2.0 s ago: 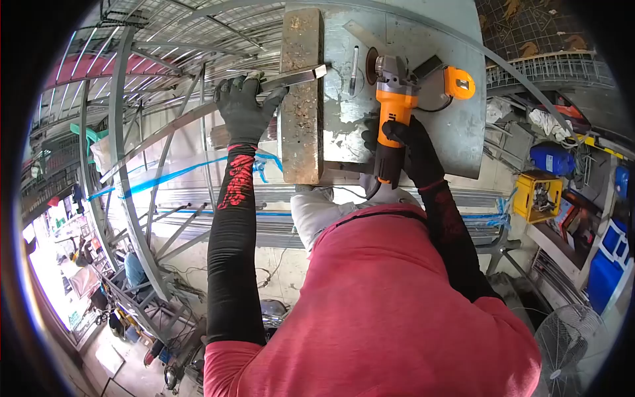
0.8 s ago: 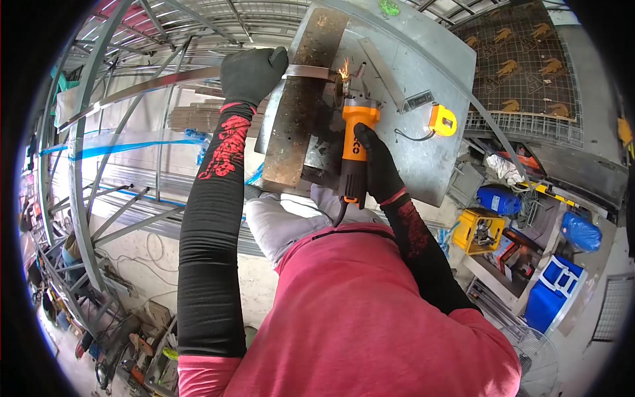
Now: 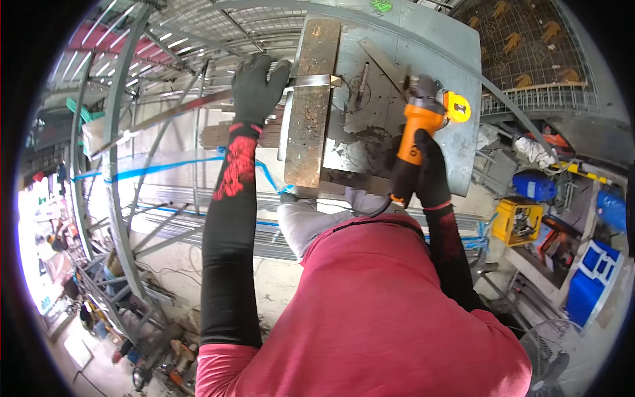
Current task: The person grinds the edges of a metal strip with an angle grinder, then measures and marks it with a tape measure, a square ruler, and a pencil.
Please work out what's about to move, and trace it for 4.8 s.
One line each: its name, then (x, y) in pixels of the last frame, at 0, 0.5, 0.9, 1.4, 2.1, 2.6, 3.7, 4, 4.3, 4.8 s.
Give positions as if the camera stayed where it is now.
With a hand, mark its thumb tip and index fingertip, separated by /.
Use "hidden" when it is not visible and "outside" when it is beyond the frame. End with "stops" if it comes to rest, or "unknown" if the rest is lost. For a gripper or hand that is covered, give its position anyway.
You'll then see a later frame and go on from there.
orange angle grinder: (418, 131) (450, 147) (450, 146) (428, 140) (414, 138) (375, 139) (370, 136) (372, 134) stops
left hand: (285, 64)/(277, 59) (384, 111)/(376, 100) (300, 70)/(282, 58) (276, 93)/(274, 77) (279, 94)/(275, 73) (270, 96)/(274, 82) stops
right hand: (414, 145)/(405, 135) (445, 165)/(440, 150) (453, 155)/(436, 144) (431, 146)/(415, 140) (419, 152)/(410, 139) (384, 139)/(359, 144) (377, 134)/(365, 133) (379, 135)/(366, 132) (382, 145)/(372, 130) (383, 148)/(374, 133)

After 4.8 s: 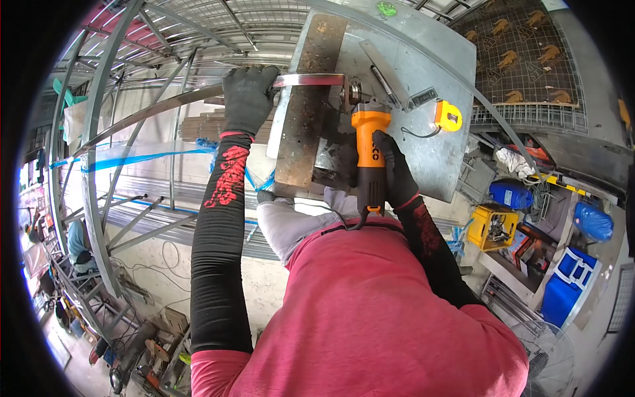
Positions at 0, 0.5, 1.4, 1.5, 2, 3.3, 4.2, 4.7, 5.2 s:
orange angle grinder: (371, 138) (371, 135) (385, 136) (386, 128) (377, 118) (375, 119) (394, 122) (386, 120) (370, 111)
long shiny metal strip: (204, 93) (203, 94) (206, 92) (207, 90) (204, 92) (205, 86) (191, 100) (192, 95) (202, 95)
left hand: (271, 85)/(274, 72) (273, 86)/(274, 72) (275, 85)/(273, 72) (276, 84)/(274, 71) (278, 85)/(277, 71) (282, 81)/(274, 69) (283, 105)/(265, 107) (285, 87)/(281, 89) (291, 71)/(272, 84)
right hand: (378, 151)/(369, 136) (379, 148)/(369, 132) (386, 153)/(382, 133) (384, 143)/(379, 127) (377, 123)/(368, 124) (375, 125)/(361, 129) (392, 129)/(382, 125) (384, 126)/(374, 129) (368, 120)/(359, 118)

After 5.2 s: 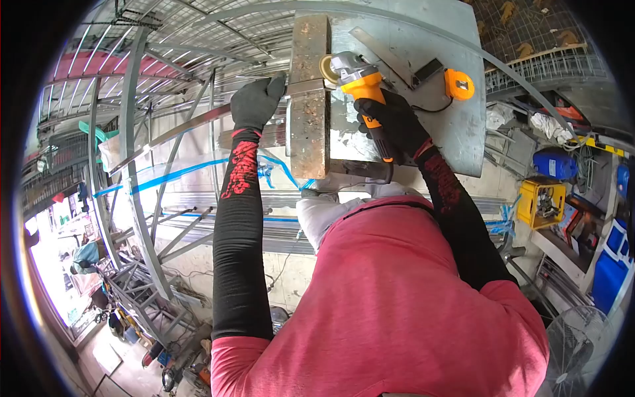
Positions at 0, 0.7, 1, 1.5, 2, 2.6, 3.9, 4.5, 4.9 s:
orange angle grinder: (365, 95) (366, 95) (368, 93) (367, 96) (370, 117) (369, 124) (389, 126) (393, 102) (379, 107)
right hand: (363, 104)/(357, 104) (364, 106)/(360, 106) (362, 106)/(359, 105) (363, 108)/(360, 108) (366, 128)/(362, 128) (365, 139)/(363, 134) (385, 137)/(379, 137) (391, 113)/(386, 108) (375, 122)/(374, 114)

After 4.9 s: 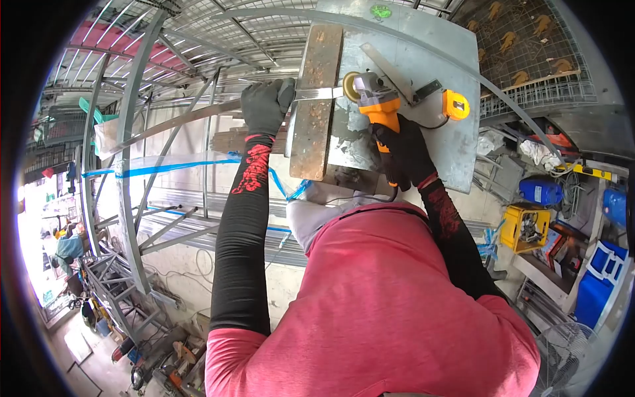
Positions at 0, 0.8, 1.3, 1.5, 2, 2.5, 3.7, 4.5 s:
orange angle grinder: (382, 117) (362, 141) (362, 134) (363, 130) (357, 129) (362, 139) (401, 118) (387, 127)
left hand: (293, 84)/(283, 84) (301, 79)/(291, 85) (299, 80)/(293, 87) (299, 78)/(292, 88) (303, 79)/(290, 90) (300, 78)/(293, 86) (307, 68)/(285, 94) (301, 71)/(287, 87)
right hand: (377, 130)/(376, 123) (355, 154)/(355, 146) (349, 145)/(351, 138) (354, 138)/(355, 132) (345, 138)/(349, 134) (351, 148)/(351, 143) (399, 123)/(393, 126) (390, 135)/(384, 137)

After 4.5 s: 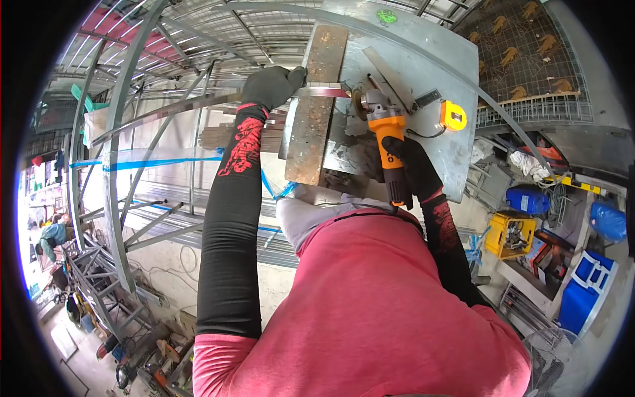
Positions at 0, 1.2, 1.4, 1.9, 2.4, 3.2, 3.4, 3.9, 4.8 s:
orange angle grinder: (387, 135) (381, 118) (378, 116) (394, 134) (389, 116) (380, 122) (392, 118) (386, 134) (379, 141)
left hand: (304, 72)/(286, 86) (303, 71)/(284, 85) (303, 71)/(284, 84) (304, 70)/(286, 86) (304, 106)/(292, 91) (300, 101)/(286, 87) (302, 102)/(288, 88) (304, 92)/(287, 80) (304, 94)/(288, 82)
right hand: (390, 144)/(383, 145) (376, 130)/(372, 125) (370, 131)/(371, 123) (389, 147)/(388, 140) (386, 128)/(383, 125) (376, 137)/(378, 127) (387, 129)/(386, 124) (394, 130)/(379, 133) (390, 142)/(374, 140)

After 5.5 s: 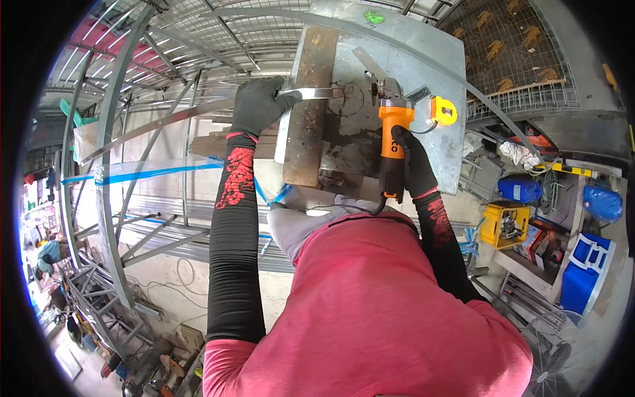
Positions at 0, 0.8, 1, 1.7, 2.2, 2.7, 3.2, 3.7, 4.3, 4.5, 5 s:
orange angle grinder: (395, 132) (413, 120) (407, 116) (291, 159) (205, 262) (269, 262) (312, 176) (337, 128) hidden hidden hidden
long shiny metal strip: (210, 106) (241, 85) stops
left hand: (299, 96)/(282, 83) (371, 152)/(365, 137) (382, 168)/(367, 146) (323, 217)/(319, 183) (235, 286)/(225, 279) (281, 286)/(274, 285) (308, 192)/(304, 185) (333, 143)/(329, 140) (315, 186)/(310, 179) (291, 235)/(287, 230) (290, 309)/(294, 309)
right hand: (397, 145)/(389, 130) (410, 128)/(400, 121) (407, 125)/(395, 114) (295, 174)/(281, 160) (338, 199)/(325, 174) (354, 184)/(335, 170) (365, 183)/(350, 166) (373, 191)/(371, 164) (353, 178)/(344, 171) (352, 177)/(340, 170) (357, 130)/(357, 112)

